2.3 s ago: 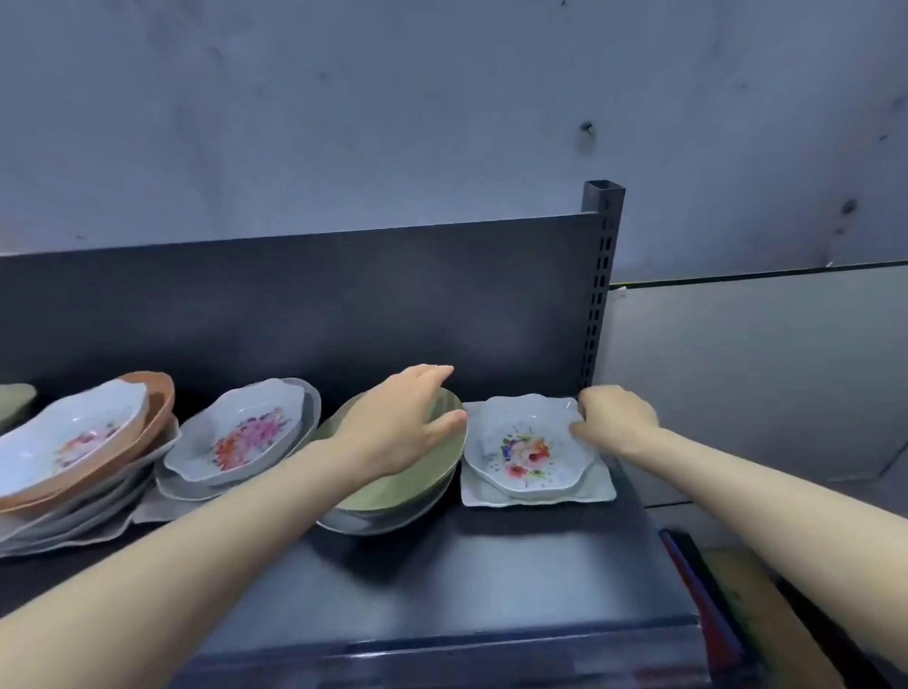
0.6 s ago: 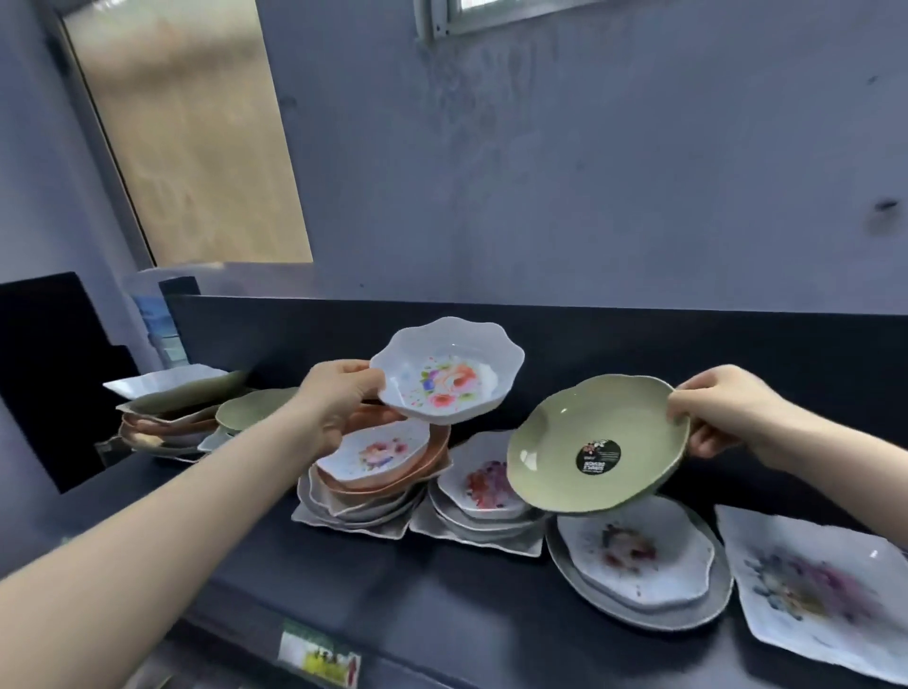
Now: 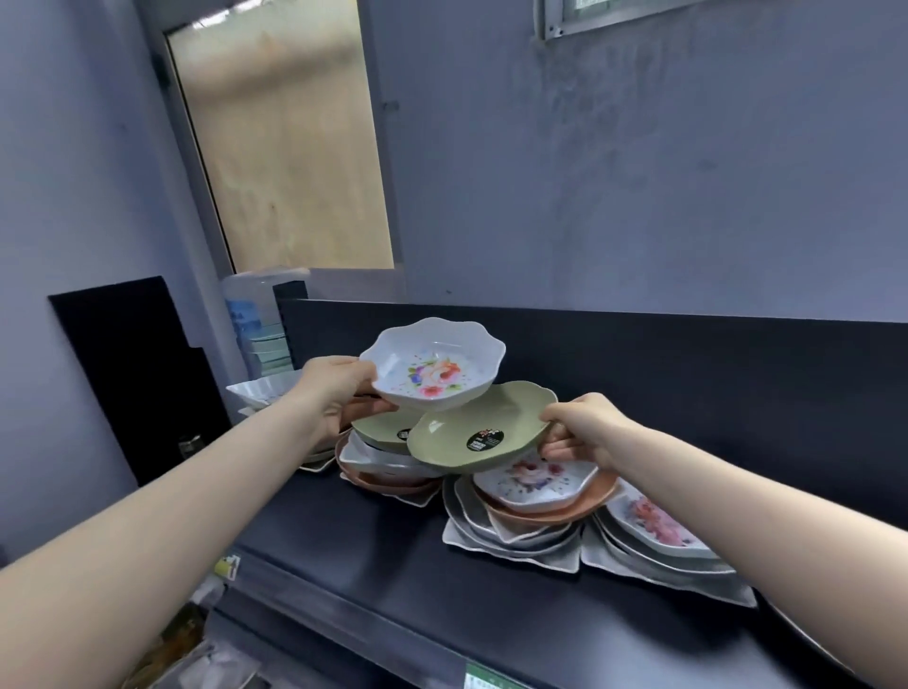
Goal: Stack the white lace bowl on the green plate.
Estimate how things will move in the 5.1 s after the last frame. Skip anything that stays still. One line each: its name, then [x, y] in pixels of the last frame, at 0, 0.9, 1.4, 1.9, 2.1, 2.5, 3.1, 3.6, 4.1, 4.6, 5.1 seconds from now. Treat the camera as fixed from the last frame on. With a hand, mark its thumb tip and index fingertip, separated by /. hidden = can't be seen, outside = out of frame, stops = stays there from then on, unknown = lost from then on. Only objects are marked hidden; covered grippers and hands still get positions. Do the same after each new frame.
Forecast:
white scalloped floral bowl: [433, 364] [656, 416] [750, 448] [742, 468] [757, 501] [783, 551] [825, 619] hidden hidden hidden [881, 676]
green scalloped plate: [482, 428] [400, 418] stops
white scalloped floral bowl: [872, 604] [872, 604] [863, 599] outside outside [869, 505] [850, 539] [787, 523] [821, 547] [905, 642] [884, 609]
gray scalloped plate: [886, 663] [886, 663] [886, 663] [886, 663] [886, 663] [886, 663] [886, 663] [902, 630] outside outside outside
left hand: [372, 385]/[384, 377] [590, 418]/[605, 409] [677, 460]/[697, 458] [695, 486]/[714, 482] [711, 489]/[727, 491] [766, 497]/[768, 505] [782, 528]/[806, 530] [722, 533]/[745, 529] [756, 560]/[775, 559] [844, 669]/[868, 665] [875, 661]/[857, 630]
right hand: [540, 424]/[544, 428] [896, 504]/[873, 500] outside outside outside outside outside outside outside outside outside

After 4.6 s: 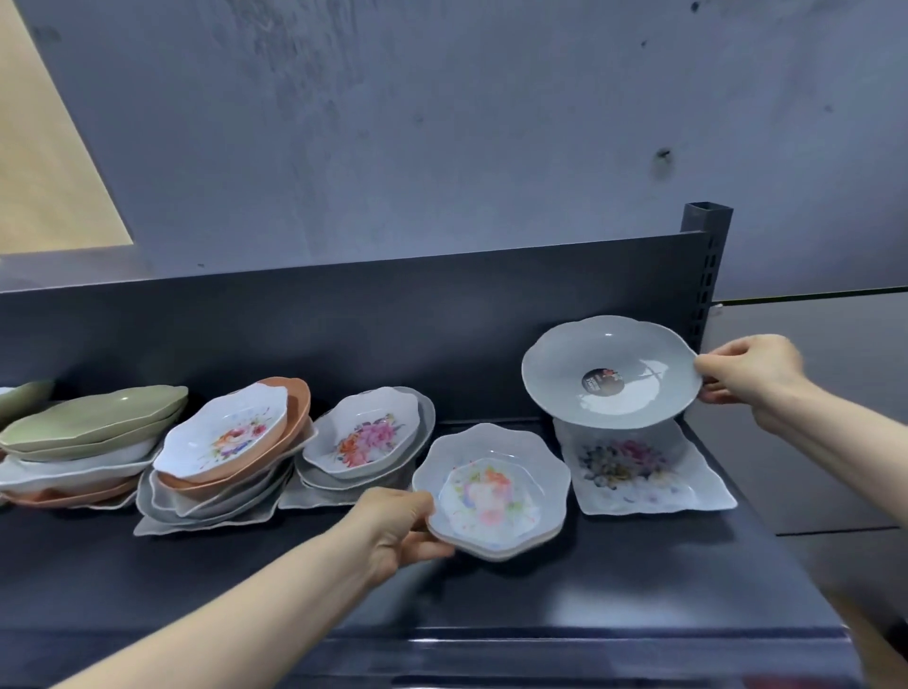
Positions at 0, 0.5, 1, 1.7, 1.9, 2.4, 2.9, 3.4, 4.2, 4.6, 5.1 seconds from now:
white scalloped floral bowl: hidden [503, 516] [512, 495] [512, 495] [512, 495] hidden hidden hidden hidden hidden hidden
white scalloped floral bowl: [491, 489] [501, 468] [502, 467] [502, 467] [502, 467] [502, 467] [502, 467] [502, 467] hidden hidden hidden
gray scalloped plate: [611, 372] [602, 377] [552, 394] [325, 383] [286, 365] [272, 360] [348, 357] [353, 374] [110, 374] [54, 369] [88, 381]
scalloped bowl with pink flowers: [363, 433] [363, 433] [363, 433] [363, 433] [363, 433] [362, 418] [497, 418] [497, 441] hidden hidden [458, 459]
left hand: [431, 524]/[447, 515] [469, 509]/[472, 490] [466, 426]/[474, 434] [270, 424]/[274, 404] [227, 404]/[235, 387] [209, 393]/[225, 378] [292, 390]/[304, 378] [294, 410]/[306, 394] [42, 422]/[26, 415] outside [30, 446]/[31, 434]
right hand: [705, 376]/[701, 378] [694, 379]/[688, 380] [635, 390]/[630, 392] [453, 400]/[439, 407] [428, 405]/[417, 413] [439, 393]/[427, 395] [580, 432]/[567, 423] [575, 446]/[567, 439] [290, 396]/[282, 403] [292, 403]/[287, 402] [295, 413]/[293, 418]

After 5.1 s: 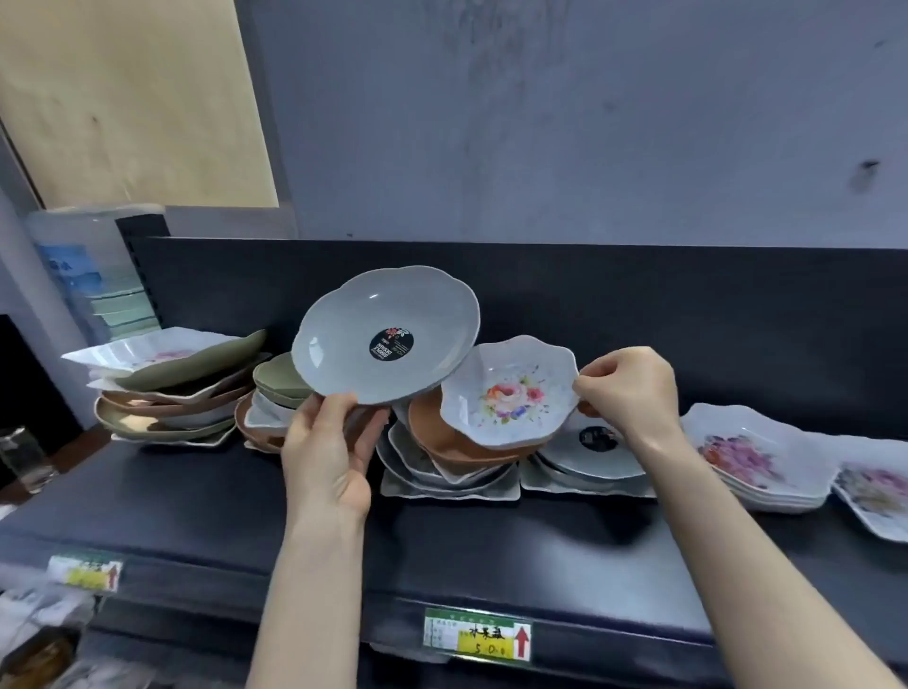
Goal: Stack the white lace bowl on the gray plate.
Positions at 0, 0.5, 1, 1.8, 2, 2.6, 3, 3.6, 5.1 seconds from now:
gray scalloped plate: [386, 335] [527, 354] [597, 346] [594, 376] [558, 376] [514, 373] [542, 367] [512, 371] [528, 459]
white scalloped floral bowl: [511, 392] [727, 436] [831, 429] [777, 446] stops
gray scalloped plate: [593, 443] [593, 443] [593, 443] [593, 443] [593, 432] [654, 399] [685, 326] [591, 381] [491, 388]
white scalloped floral bowl: hidden hidden hidden [614, 466] [614, 466] [614, 466] [614, 466] [614, 466] [634, 435]
left hand: [353, 393]/[343, 381] [498, 402]/[474, 383] [579, 399]/[544, 377] [588, 434]/[549, 404] [550, 438]/[505, 415] [487, 418]/[449, 402] [503, 408]/[472, 390] [539, 415]/[521, 387] [482, 435]/[460, 403]
right hand: [595, 394]/[581, 399] [809, 483]/[789, 453] outside/[891, 447] [780, 413]/[747, 405] [705, 418]/[698, 418] [716, 342]/[704, 343] [773, 268]/[753, 260] [685, 328]/[664, 324] [659, 414]/[649, 415]

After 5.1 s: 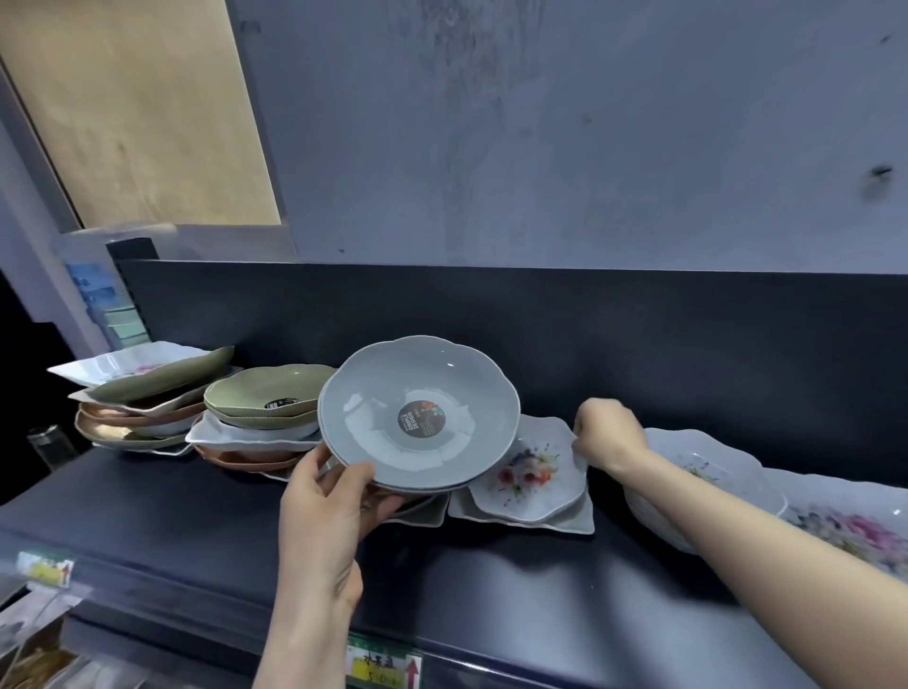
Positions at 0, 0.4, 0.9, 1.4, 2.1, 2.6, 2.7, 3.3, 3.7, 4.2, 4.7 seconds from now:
gray scalloped plate: [418, 490] [454, 475] [506, 478] [491, 479] [445, 494] [521, 492] [555, 493] [579, 533] [595, 561] [616, 596] [576, 588]
gray scalloped plate: [418, 412] [452, 400] [502, 403] [485, 404] [447, 412] [521, 410] [551, 411] [636, 427] [618, 450] [547, 500] [530, 511]
white scalloped floral bowl: [528, 470] [641, 414] [695, 478] stops
white square floral plate: [525, 520] [525, 520] [525, 520] [525, 520] [521, 487] [650, 448] [705, 446] outside [878, 543] [867, 534] [867, 534]
left hand: [368, 464]/[358, 431] [407, 448]/[392, 413] [457, 448]/[448, 413] [445, 451]/[430, 412] [401, 464]/[381, 427] [476, 462]/[464, 428] [508, 462]/[495, 429] [631, 487]/[603, 456] [632, 515]/[595, 479] [547, 572]/[520, 541] [516, 582]/[509, 556]
right hand: [598, 444]/[589, 443] [725, 412]/[705, 409] [794, 487]/[776, 487] [687, 453]/[659, 435] [598, 503]/[584, 498] [749, 434]/[734, 419] [820, 439]/[797, 427] outside outside [824, 463]/[784, 445] [673, 497]/[687, 508]

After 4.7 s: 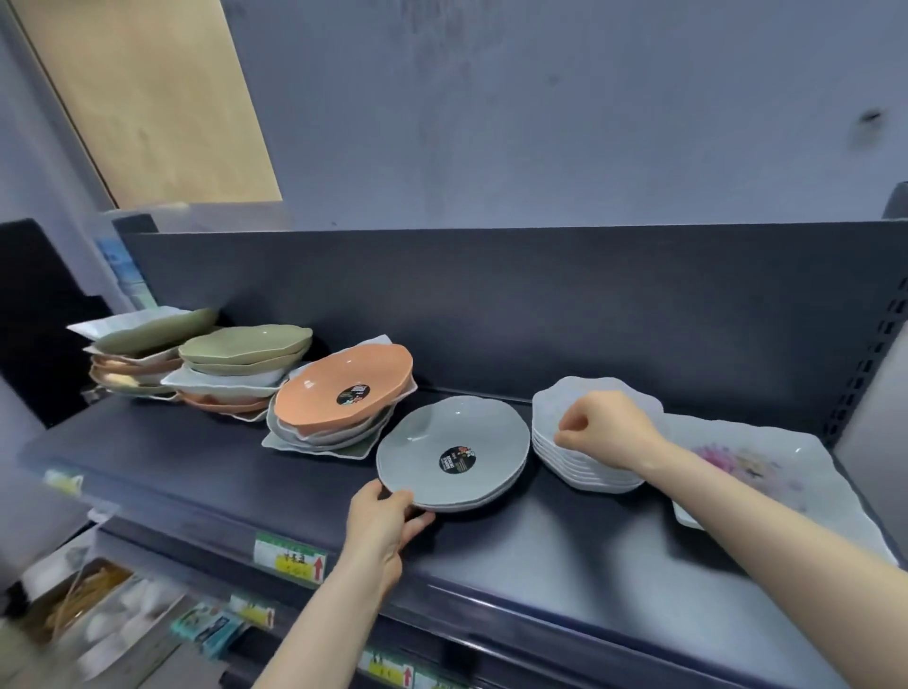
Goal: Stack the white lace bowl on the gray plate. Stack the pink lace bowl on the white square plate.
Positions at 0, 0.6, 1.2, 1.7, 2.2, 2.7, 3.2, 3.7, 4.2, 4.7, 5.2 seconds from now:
gray scalloped plate: [457, 507] [445, 464] hidden hidden hidden hidden hidden hidden hidden hidden hidden
gray scalloped plate: [453, 452] [476, 435] stops
orange scalloped plate: [343, 386] [343, 386] [360, 389] [346, 330] [312, 330] [349, 323] [501, 335] [581, 369] [566, 393] [491, 378] [340, 344]
white square floral plate: [376, 342] [376, 342] [376, 342] [376, 342] [362, 407] [444, 362] [666, 402] [793, 471] [756, 481] [740, 481] [740, 481]
left hand: [411, 502]/[414, 483] [365, 442]/[385, 419] [246, 369]/[270, 350] [259, 341]/[265, 331] [226, 333]/[233, 319] [267, 327]/[271, 316] [421, 344]/[432, 332] [509, 384]/[524, 372] [512, 414]/[527, 398] [432, 398]/[443, 383] [264, 362]/[265, 350]
right hand: [562, 437]/[576, 447] [498, 393]/[494, 395] [401, 386]/[393, 388] [385, 337]/[375, 336] [404, 391]/[398, 379] [475, 327]/[468, 342] [774, 405]/[748, 418] outside outside/[900, 554] [693, 420]/[668, 403] [474, 400]/[459, 390]

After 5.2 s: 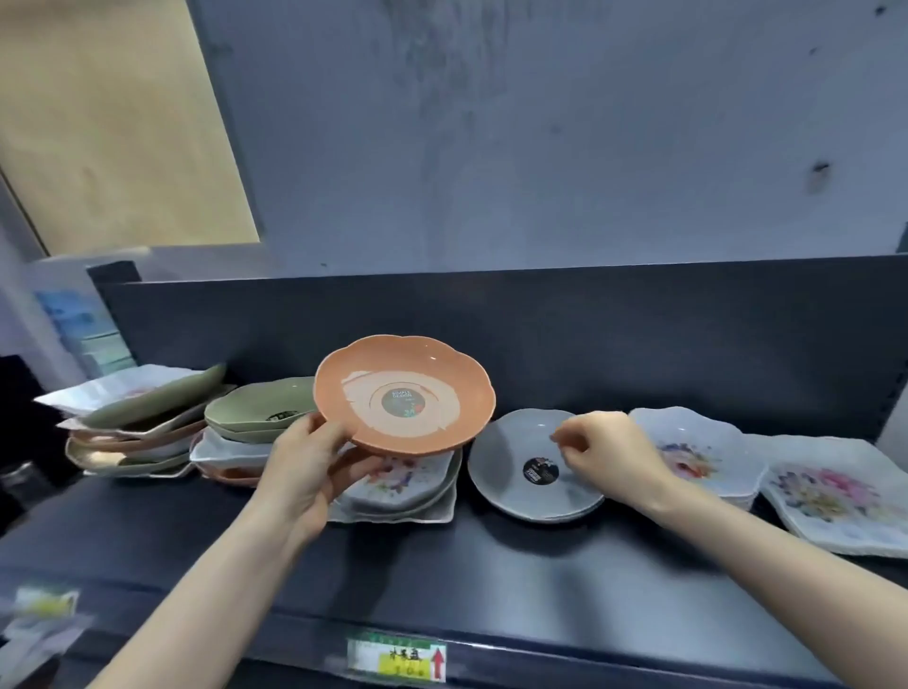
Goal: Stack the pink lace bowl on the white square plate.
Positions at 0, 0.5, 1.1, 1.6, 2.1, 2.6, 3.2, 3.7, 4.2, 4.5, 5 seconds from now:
orange scalloped plate: [404, 395] [304, 394] [309, 383] [450, 376] [517, 374] [528, 393] [492, 392] [328, 374] [299, 368] [334, 366] [366, 372]
white scalloped floral bowl: [397, 480] [396, 471] [434, 460] [631, 433] [707, 427] [682, 443] [663, 444] stops
gray scalloped plate: [400, 511] [400, 511] [400, 511] [400, 511] [400, 511] [400, 511] [400, 511] [394, 481] [408, 477] [479, 460] [520, 458]
left hand: [359, 425]/[362, 411] [258, 419]/[261, 405] [266, 406]/[268, 389] [405, 396]/[413, 383] [472, 398]/[479, 389] [485, 419]/[494, 408] [451, 422]/[456, 406] [285, 393]/[287, 383] [258, 386]/[268, 373] [297, 387]/[307, 372] [329, 391]/[343, 374]
right hand: [576, 444]/[550, 435] [458, 458]/[459, 467] [499, 448]/[498, 455] [723, 434]/[713, 446] [803, 445]/[793, 455] [766, 465]/[785, 475] [698, 452]/[705, 464] [475, 462]/[492, 475] [496, 459]/[492, 467] [578, 484]/[566, 481] [597, 517]/[591, 502]

